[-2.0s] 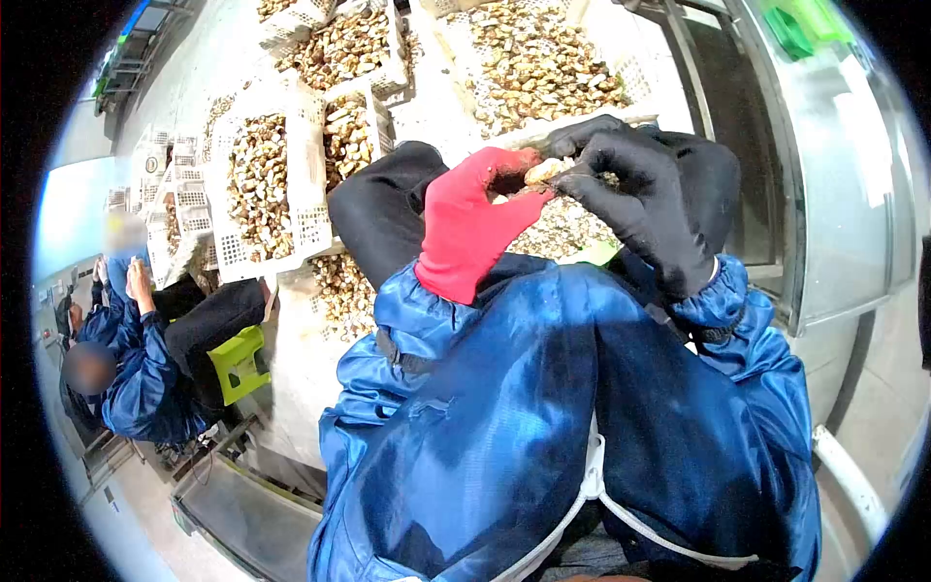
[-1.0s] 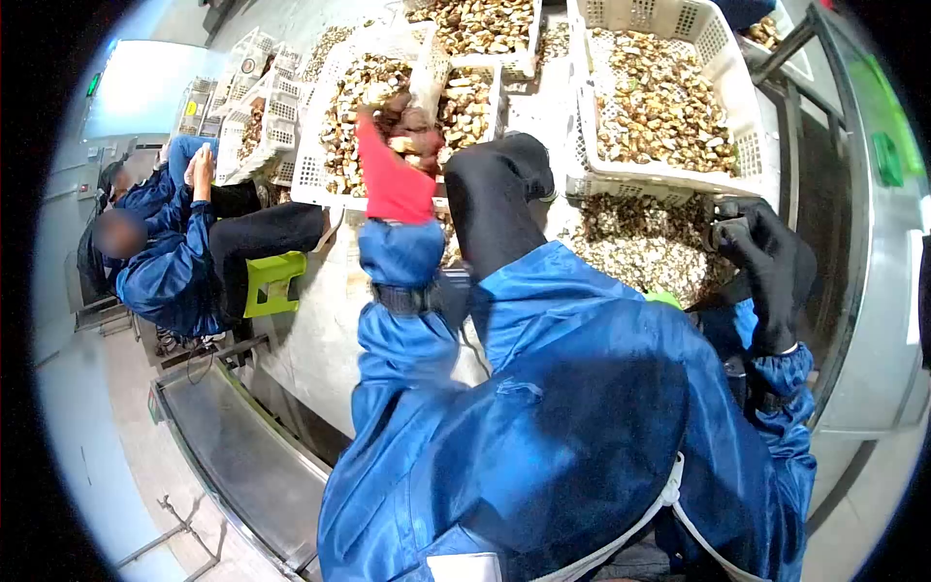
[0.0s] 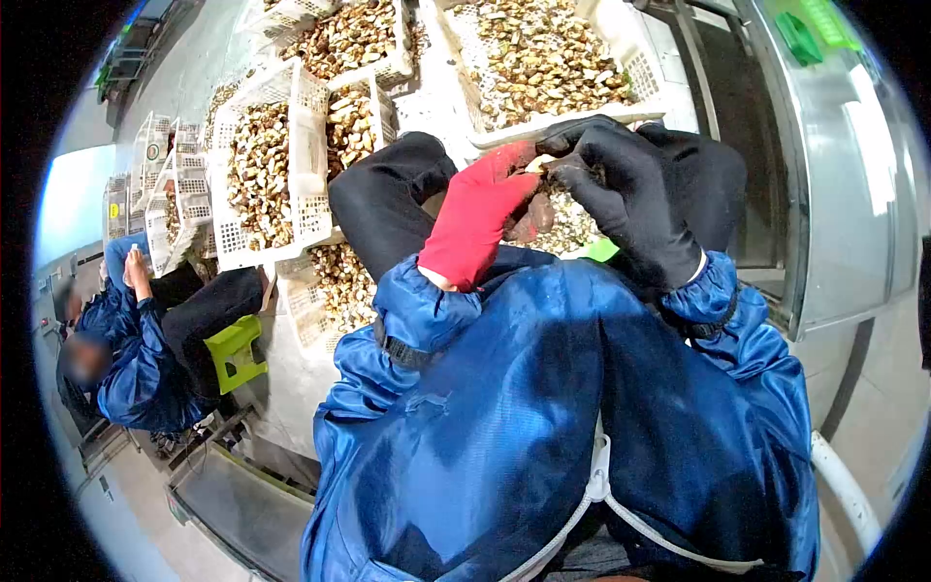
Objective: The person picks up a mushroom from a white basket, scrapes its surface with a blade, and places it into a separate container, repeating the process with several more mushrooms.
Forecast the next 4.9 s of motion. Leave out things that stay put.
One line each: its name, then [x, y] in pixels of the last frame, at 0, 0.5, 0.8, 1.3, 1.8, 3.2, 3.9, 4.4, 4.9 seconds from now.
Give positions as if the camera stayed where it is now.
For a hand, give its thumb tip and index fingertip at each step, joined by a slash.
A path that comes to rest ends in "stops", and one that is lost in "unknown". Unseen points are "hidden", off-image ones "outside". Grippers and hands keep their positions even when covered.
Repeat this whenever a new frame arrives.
small metal blade: [561, 163] [552, 164] [560, 152] [562, 157] [564, 155] [568, 154] [561, 154] [576, 133] [584, 130]
small pale mushroom: [537, 164] [522, 157] [520, 155] [529, 148] [534, 164] [537, 165] [532, 166] [549, 165] [513, 162]
left hand: [535, 176]/[542, 157] [523, 164]/[533, 168] [519, 170]/[520, 159] [524, 168]/[525, 142] [536, 183]/[527, 150] [529, 174]/[524, 151] [545, 182]/[517, 115] [537, 183]/[546, 144] [495, 162]/[513, 144]
right hand: [566, 169]/[564, 153] [553, 172]/[560, 170] [569, 159]/[582, 162] [563, 162]/[559, 153] [567, 159]/[566, 154] [569, 159]/[568, 151] [559, 161]/[559, 145] [575, 146]/[572, 146] [583, 135]/[594, 144]

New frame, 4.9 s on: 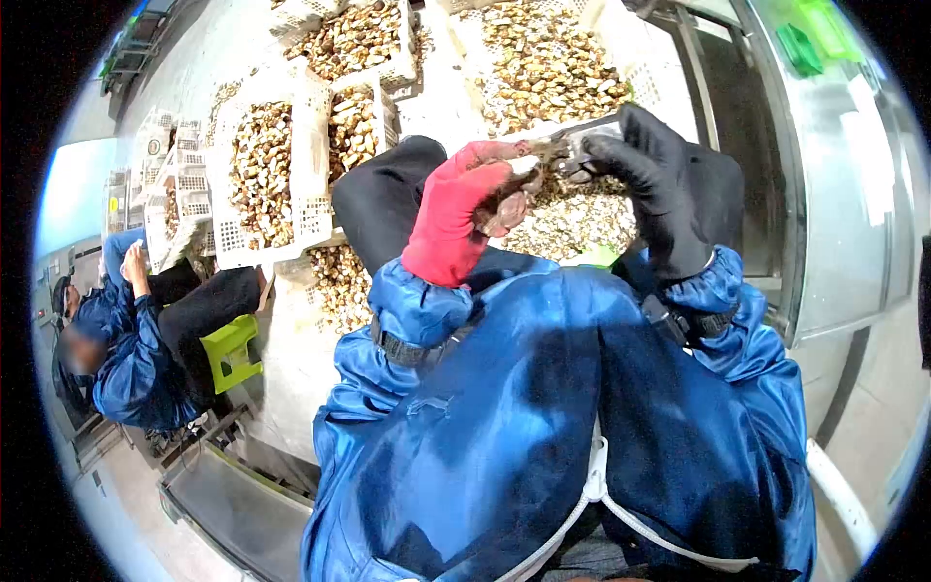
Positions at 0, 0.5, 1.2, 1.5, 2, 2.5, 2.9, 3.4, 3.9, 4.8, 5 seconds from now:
small metal blade: [594, 137] [550, 171] [571, 142] [565, 149] [580, 139] [579, 141] [588, 134] [580, 151] [571, 163] [587, 158] [586, 163]
small pale mushroom: hidden [316, 288] [536, 133] [534, 133] [538, 147] [547, 156] [549, 156] [545, 157] [542, 169] stops
left hand: [506, 165]/[523, 148] [277, 243]/[308, 218] [504, 144]/[528, 121] [524, 146]/[525, 124] [532, 160]/[530, 130] [543, 170]/[543, 134] [542, 176]/[546, 138] [536, 166]/[528, 130] [546, 180]/[535, 125] [555, 189]/[541, 151] [558, 193]/[544, 153]
right hand: [593, 142]/[603, 150] [547, 179]/[544, 175] [571, 151]/[568, 144] [569, 157]/[578, 154] [577, 144]/[575, 140] [575, 148]/[575, 145] [583, 142]/[573, 132] [577, 156]/[589, 156] [567, 168]/[564, 157] [584, 165]/[583, 158] [575, 167]/[572, 151]

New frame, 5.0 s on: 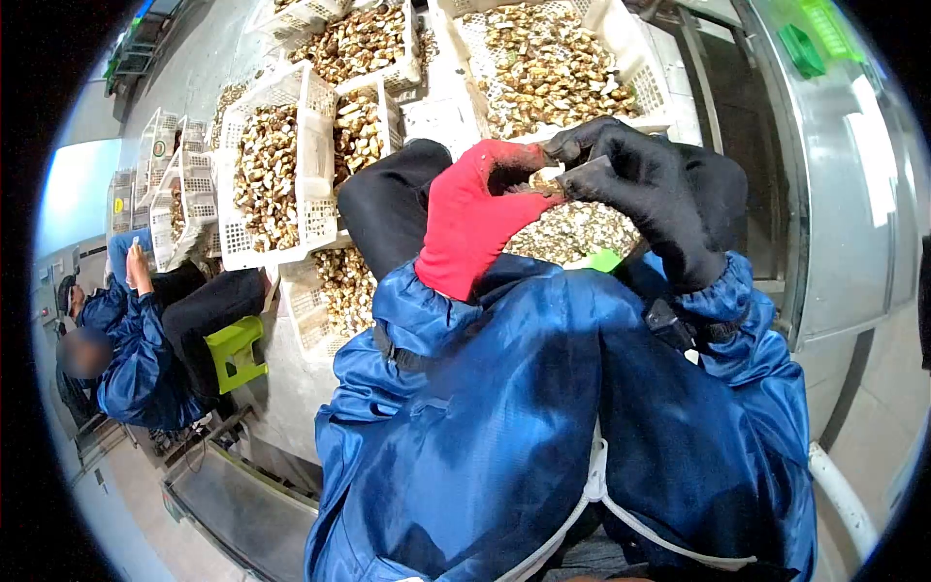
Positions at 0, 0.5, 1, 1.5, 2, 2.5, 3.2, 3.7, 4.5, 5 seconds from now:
small metal blade: [583, 172] [626, 153] [623, 146] [661, 175] hidden hidden [670, 98] [597, 156] [543, 195] [544, 198]
small pale mushroom: [545, 180] [420, 178] hidden hidden hidden hidden hidden hidden hidden hidden
handful of brown mushrooms: hidden hidden hidden hidden hidden [594, 77] [583, 79] [518, 181] [365, 243] [308, 272]
small white mushroom: hidden hidden hidden hidden hidden hidden [573, 56] [541, 163] hidden hidden
left hand: [556, 201]/[543, 161] [422, 185]/[427, 164] [254, 265]/[268, 254] [495, 90]/[498, 93] [504, 74]/[483, 69] [606, 63]/[600, 69] [579, 58]/[596, 63] [511, 129]/[546, 137] [304, 276]/[316, 277] [278, 256]/[307, 243]
right hand: [573, 176]/[570, 160] [621, 150]/[613, 136] [611, 146]/[607, 141] [654, 180]/[660, 176] [670, 150]/[664, 144] [662, 144]/[660, 135] [666, 101]/[661, 93] [593, 161]/[599, 162] [536, 204]/[541, 203] [539, 203]/[533, 186]

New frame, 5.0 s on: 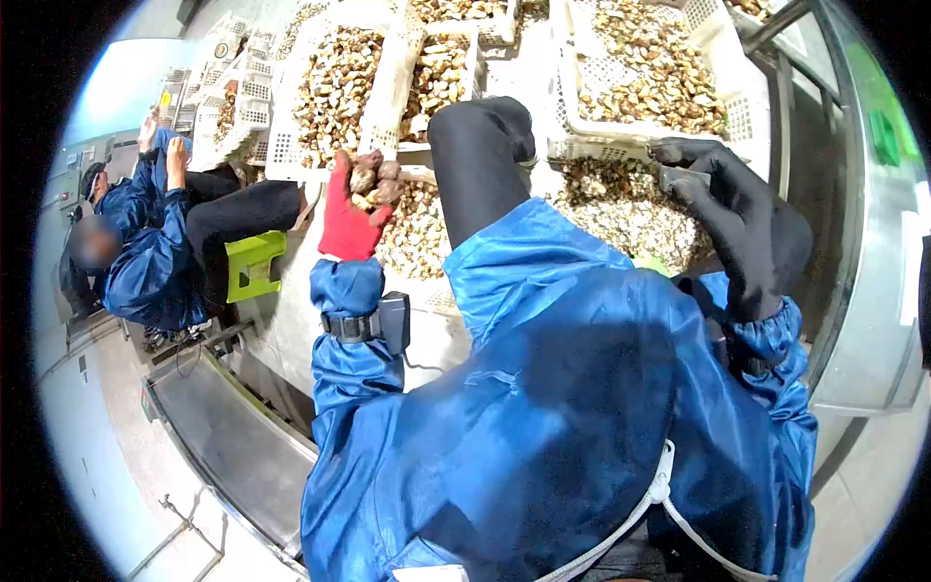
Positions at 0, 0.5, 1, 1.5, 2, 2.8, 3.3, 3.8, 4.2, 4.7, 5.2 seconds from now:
small metal blade: [681, 176] [655, 175] [689, 172] [709, 147] [699, 166] [688, 175] [689, 179] [710, 166] [700, 170] [690, 170] [713, 170]
handful of brown mushrooms: [367, 189] [559, 166] [581, 157] [605, 135] [614, 165] [632, 180] [603, 162] [608, 175] [605, 169] [601, 160] [424, 159]
brown-capped mushroom: hidden [586, 165] [649, 160] [634, 127] [651, 168] [654, 181] [647, 163] [653, 170] [663, 176] [648, 156] [602, 173]
left hand: [336, 162]/[375, 156] [537, 116]/[581, 104] [623, 130]/[626, 89] [643, 138]/[643, 136] [647, 193]/[644, 164] [649, 196]/[658, 161] [640, 180]/[637, 166] [644, 189]/[644, 154] [631, 183]/[659, 157] [644, 175]/[640, 157] [582, 159]/[598, 190]
right hand: [677, 179]/[670, 160] [654, 181]/[641, 157] [706, 171]/[683, 158] [704, 152]/[712, 145] [696, 170]/[690, 159] [687, 180]/[678, 168] [689, 183]/[684, 161] [709, 171]/[703, 166] [708, 171]/[700, 169] [691, 174]/[684, 157] [705, 173]/[712, 172]

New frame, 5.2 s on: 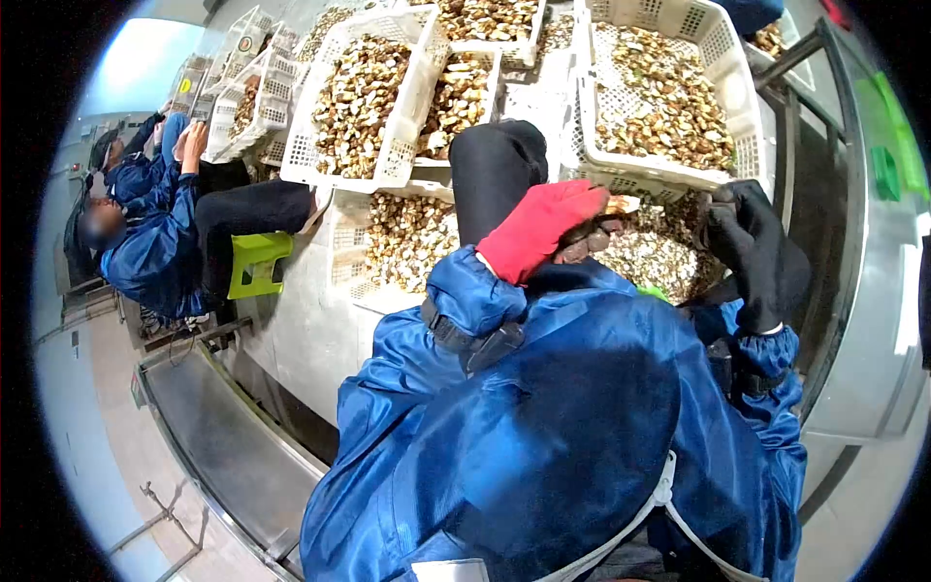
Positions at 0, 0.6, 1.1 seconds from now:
small metal blade: [722, 207] [680, 216] [681, 223]
handful of brown mushrooms: [447, 177] [332, 183] [525, 217]
left hand: [602, 191]/[613, 220] [294, 162]/[331, 145] [550, 177]/[579, 159]
right hand: [713, 209]/[720, 208] [678, 219]/[683, 220] [676, 232]/[671, 225]

